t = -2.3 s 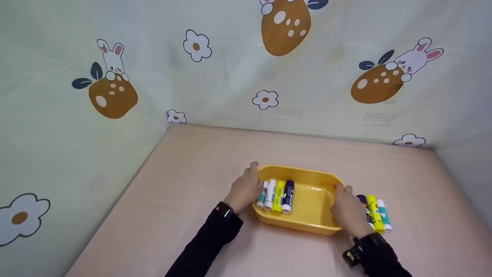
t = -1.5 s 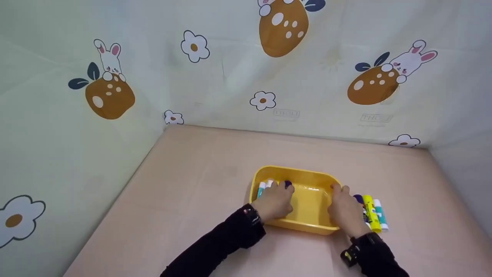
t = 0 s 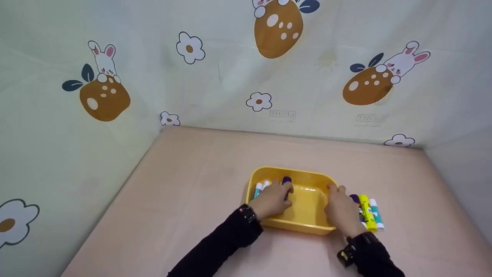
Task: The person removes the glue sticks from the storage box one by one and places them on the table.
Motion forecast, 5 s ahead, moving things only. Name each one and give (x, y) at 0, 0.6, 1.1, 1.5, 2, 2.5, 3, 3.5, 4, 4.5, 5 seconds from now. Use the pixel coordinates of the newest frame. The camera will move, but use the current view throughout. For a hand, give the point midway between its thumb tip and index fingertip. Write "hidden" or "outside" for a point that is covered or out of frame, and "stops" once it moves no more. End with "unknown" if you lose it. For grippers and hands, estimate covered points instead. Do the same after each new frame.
dark purple glue stick: (286, 190) (269, 181) (241, 178) (237, 189) stops
yellow glue stick: (273, 198) (273, 198) (273, 198) (273, 198) (273, 198) (273, 198) (273, 198) (273, 198) (277, 189) (284, 195) (285, 196)
left hand: (288, 201) (272, 189) (246, 183) (241, 189) (242, 196) (240, 185) (263, 177) (276, 198) (278, 203) (285, 209) (285, 207)

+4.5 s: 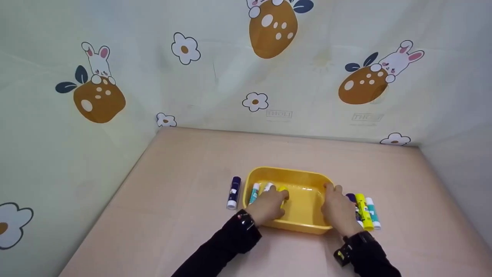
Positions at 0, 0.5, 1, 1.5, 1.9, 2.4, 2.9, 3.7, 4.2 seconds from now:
yellow glue stick: (281, 195) (281, 196) (275, 184) (253, 178) (233, 180) (224, 187) stops
left hand: (282, 209) (282, 207) (279, 191) (257, 184) (237, 184) (227, 190) (227, 192) (225, 186) (263, 187)

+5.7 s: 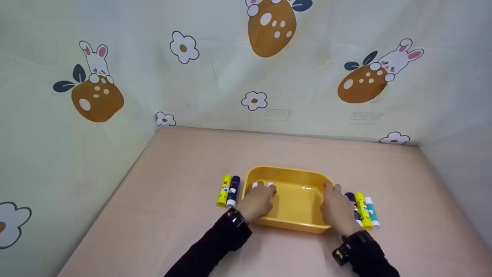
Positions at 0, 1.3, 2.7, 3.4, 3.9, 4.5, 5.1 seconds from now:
white glue stick: (270, 187) (253, 178) (216, 186) (216, 189) stops
left hand: (269, 201) (257, 184) (216, 190) (218, 191) (216, 190) (227, 180) (253, 181)

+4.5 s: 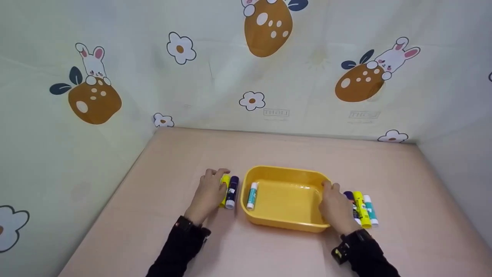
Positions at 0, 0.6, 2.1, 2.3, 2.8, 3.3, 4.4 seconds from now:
teal and white glue stick: (252, 195) (252, 195) hidden hidden (265, 188) hidden (265, 182)
left hand: (225, 180) (251, 181) (268, 198) (266, 198) (265, 201) (266, 206) (268, 191)

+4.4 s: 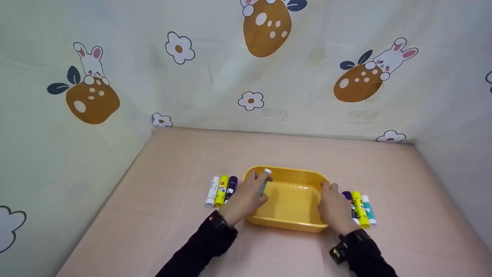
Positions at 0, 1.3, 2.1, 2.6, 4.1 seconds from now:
teal and white glue stick: (264, 182) (203, 182) (204, 187) stops
left hand: (266, 191) (205, 186) (205, 191) (205, 192) (243, 188)

